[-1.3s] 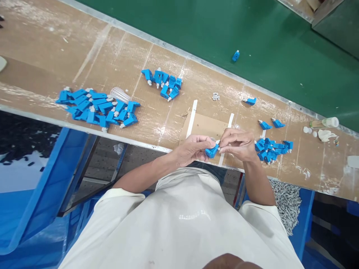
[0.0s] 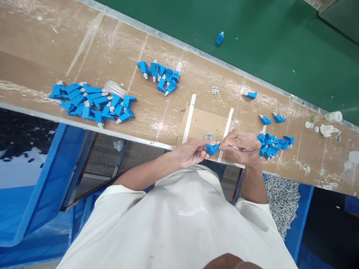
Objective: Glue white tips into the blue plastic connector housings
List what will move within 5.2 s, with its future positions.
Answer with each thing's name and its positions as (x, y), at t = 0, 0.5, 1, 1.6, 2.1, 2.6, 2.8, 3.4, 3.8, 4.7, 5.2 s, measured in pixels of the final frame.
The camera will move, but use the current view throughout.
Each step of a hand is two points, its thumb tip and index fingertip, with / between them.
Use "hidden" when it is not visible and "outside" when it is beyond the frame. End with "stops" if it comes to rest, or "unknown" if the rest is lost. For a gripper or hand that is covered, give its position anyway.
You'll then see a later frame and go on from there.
blue connector housing with white tip: (213, 149) (213, 148) (216, 152) (218, 154) (220, 155) (220, 157) (218, 155) (183, 130) (172, 129) (168, 130) (171, 131)
blue connector housing with white tip: (220, 38) (220, 38) (220, 38) (220, 38) (220, 38) (220, 38) (220, 38) (220, 38) (220, 38) (220, 45) (252, 121)
left hand: (215, 143)/(210, 144) (215, 144)/(210, 144) (215, 147)/(215, 148) (218, 150)/(218, 150) (219, 151)/(220, 152) (221, 151)/(218, 154) (217, 150)/(218, 152) (184, 124)/(177, 127) (169, 120)/(173, 128) (168, 120)/(170, 125) (175, 125)/(172, 127)
right hand: (221, 147)/(219, 149) (222, 148)/(219, 148) (228, 151)/(221, 152) (231, 153)/(227, 153) (231, 156)/(229, 156) (235, 157)/(227, 158) (234, 156)/(226, 157) (217, 119)/(214, 124) (191, 43)/(184, 29) (217, 61)/(215, 66) (248, 125)/(244, 125)

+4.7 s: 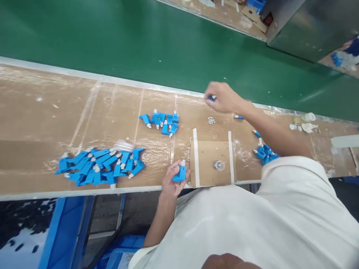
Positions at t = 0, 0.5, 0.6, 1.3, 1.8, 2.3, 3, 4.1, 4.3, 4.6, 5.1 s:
blue connector housing with white tip: (181, 174) (183, 174) (185, 173) (194, 177) (203, 171) (220, 176) (221, 178) (210, 174) (201, 169) stops
blue connector housing with white tip: (211, 98) (247, 141) (247, 146) (249, 143) stops
thin wooden glue stick: hidden hidden hidden (225, 163) (225, 165) (239, 172) (236, 177) (224, 166) (226, 158) hidden hidden
left hand: (180, 166)/(180, 167) (186, 167)/(183, 168) (187, 166)/(184, 168) (195, 170)/(191, 172) (204, 166)/(201, 168) (223, 172)/(217, 174) (223, 173)/(217, 176) (210, 168)/(211, 170) (199, 164)/(200, 163) (197, 162)/(197, 162) (198, 163)/(197, 163)
right hand: (206, 100)/(204, 103) (245, 144)/(242, 144) (243, 148)/(240, 147) (222, 163)/(220, 162) (227, 165)/(225, 167) (248, 171)/(245, 172) (243, 178)/(241, 179) (230, 168)/(226, 168) (230, 161)/(226, 158) (219, 149)/(216, 150) (219, 147)/(219, 149)

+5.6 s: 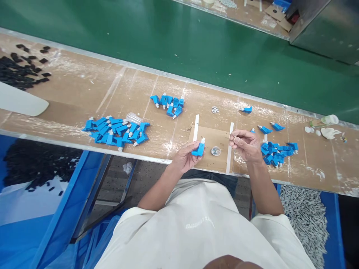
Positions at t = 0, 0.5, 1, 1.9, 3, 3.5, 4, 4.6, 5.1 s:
blue connector housing with white tip: (199, 150) (204, 154) (209, 155) (214, 158) (211, 154) (212, 154) (212, 156) (212, 158) (210, 160)
left hand: (200, 143)/(199, 144) (207, 147)/(204, 148) (210, 149)/(208, 152) (214, 153)/(214, 152) (211, 149)/(212, 150) (211, 150)/(213, 149) (212, 152)/(214, 152) (212, 154)/(214, 155) (214, 159)/(213, 159)
right hand: (233, 140)/(231, 136) (239, 142)/(236, 140) (231, 149)/(229, 146) (218, 158)/(220, 155) (218, 154)/(219, 154) (214, 154)/(217, 153) (215, 157)/(219, 154) (216, 158)/(220, 157) (213, 158)/(218, 158)

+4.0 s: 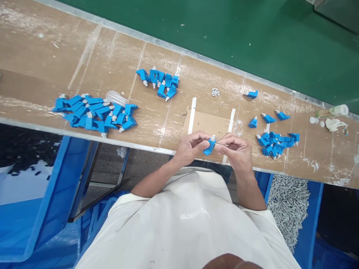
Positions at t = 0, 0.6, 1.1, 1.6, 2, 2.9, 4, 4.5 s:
blue connector housing with white tip: (210, 146) (210, 149) (207, 151) (183, 148) (186, 142) (200, 139) (187, 133) (186, 126)
left hand: (210, 143)/(212, 142) (210, 145)/(212, 145) (212, 151)/(210, 150) (180, 144)/(178, 146) (185, 134)/(183, 138) (202, 131)/(205, 134) (186, 127)/(188, 130) (184, 119)/(188, 125)
right hand: (213, 148)/(218, 145) (214, 149)/(219, 148) (211, 149)/(217, 148) (271, 171)/(274, 171) (267, 171)/(269, 172) (240, 162)/(245, 161) (263, 67)/(264, 66) unknown

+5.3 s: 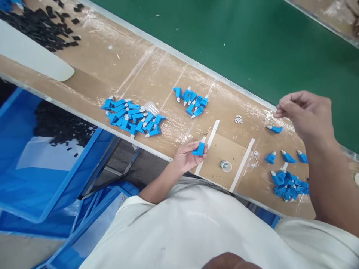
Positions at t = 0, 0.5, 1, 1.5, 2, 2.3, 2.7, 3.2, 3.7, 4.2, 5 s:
blue connector housing with white tip: (200, 149) (209, 171) (215, 182) (217, 183) (217, 179) (216, 174) (211, 165) (210, 165) (214, 164) (222, 173) (221, 174)
thin wooden glue stick: hidden hidden hidden hidden hidden hidden hidden (229, 165) (236, 171) (236, 177) (233, 175)
tiny white insert: hidden (260, 180) (256, 198) (255, 194) (245, 183) (242, 175) hidden hidden hidden hidden hidden
left hand: (201, 145)/(203, 146) (211, 168)/(212, 167) (217, 179)/(220, 177) (219, 180)/(221, 178) (219, 177)/(221, 174) (218, 170)/(219, 170) (213, 163)/(214, 162) (212, 163)/(213, 162) (216, 161)/(215, 161) (226, 168)/(221, 171) (225, 170)/(221, 171)
right hand: (275, 99)/(281, 105) (258, 182)/(258, 178) (257, 205)/(252, 192) (256, 200)/(252, 191) (247, 185)/(245, 181) (245, 175)/(244, 175) (242, 173)/(238, 174) (229, 167)/(227, 164) (242, 173)/(238, 171) (246, 183)/(241, 177) (241, 181)/(234, 177)

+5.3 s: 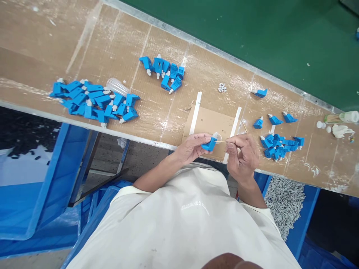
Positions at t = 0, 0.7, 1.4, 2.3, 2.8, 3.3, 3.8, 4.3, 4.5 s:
blue connector housing with white tip: (210, 143) (197, 142) (181, 132) (168, 125) (205, 141) (227, 147) (226, 149) (225, 147) (224, 145)
thin wooden glue stick: (222, 142) (249, 131) hidden hidden hidden hidden hidden hidden hidden
tiny white insert: hidden hidden hidden hidden (244, 146) (242, 143) (235, 145) (232, 144) (231, 142)
left hand: (213, 138)/(209, 143) (200, 137)/(200, 136) (183, 120)/(184, 130) (171, 112)/(175, 123) (207, 133)/(205, 131) (231, 141)/(225, 142) (229, 145)/(225, 142) stops
right hand: (230, 144)/(223, 145) (253, 136)/(249, 129) (232, 140)/(230, 141) (233, 139)/(233, 140) (246, 147)/(243, 146) (245, 144)/(240, 141) (238, 147)/(234, 145) (235, 145)/(231, 144) (233, 144)/(229, 142)

